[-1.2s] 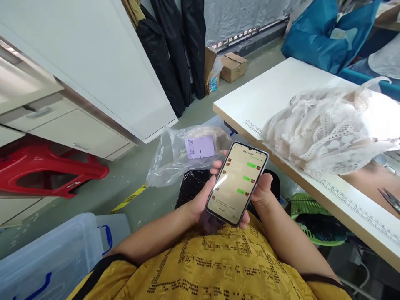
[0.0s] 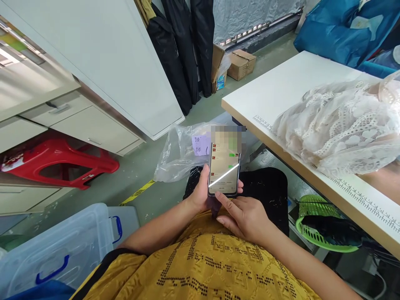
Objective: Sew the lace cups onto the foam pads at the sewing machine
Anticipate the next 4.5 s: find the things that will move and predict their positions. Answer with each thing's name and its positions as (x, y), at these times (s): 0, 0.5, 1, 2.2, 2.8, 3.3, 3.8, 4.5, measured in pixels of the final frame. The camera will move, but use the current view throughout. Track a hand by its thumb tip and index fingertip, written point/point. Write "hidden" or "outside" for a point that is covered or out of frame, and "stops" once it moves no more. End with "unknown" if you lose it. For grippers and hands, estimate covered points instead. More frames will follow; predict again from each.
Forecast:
smartphone: (224, 163) (223, 161) (225, 161) (251, 170) (249, 171) (243, 174) (242, 175) (244, 177)
dark purple cloth: (214, 206) (213, 205) (214, 200) (214, 205) (207, 183) (204, 172) (196, 160) (185, 142)
left hand: (206, 162)/(238, 174) (206, 161)/(237, 172) (208, 160)/(238, 175) (220, 171)/(235, 179) (209, 174)/(211, 174) (203, 159)/(208, 162) (203, 132)/(203, 134) (189, 119)/(185, 122)
right hand: (219, 219)/(215, 194) (221, 218)/(216, 199) (222, 212)/(217, 192) (275, 155)/(242, 145) (269, 154)/(242, 148) (258, 156)/(236, 152) (251, 156)/(234, 154) (250, 159)/(238, 158)

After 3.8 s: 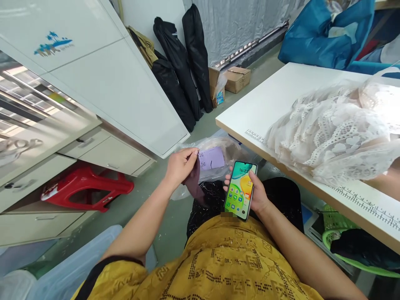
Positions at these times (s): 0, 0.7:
dark purple cloth: (195, 179) (186, 163)
left hand: (198, 153)/(200, 154) (187, 142)/(184, 144)

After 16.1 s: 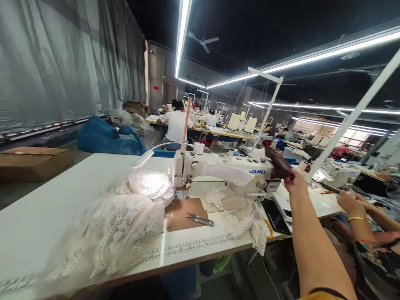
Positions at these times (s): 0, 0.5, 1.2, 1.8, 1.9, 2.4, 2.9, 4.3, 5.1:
dark purple cloth: (279, 164) outside hidden hidden hidden hidden hidden hidden hidden
right hand: (295, 164)/(291, 165) outside/(160, 294) outside unknown

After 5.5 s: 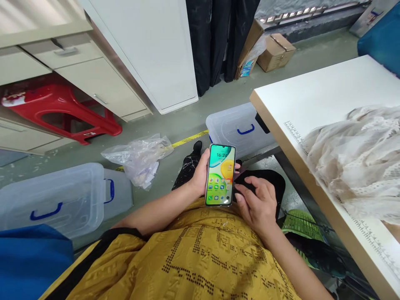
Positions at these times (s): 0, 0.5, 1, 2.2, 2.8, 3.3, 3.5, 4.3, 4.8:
left hand: (209, 149)/(235, 159) (212, 150)/(239, 165) (211, 151)/(240, 167) (212, 154)/(239, 167) stops
right hand: (241, 194)/(237, 186) (218, 206)/(216, 193) (220, 206)/(217, 193) (235, 195)/(231, 192) (236, 195)/(232, 189) stops

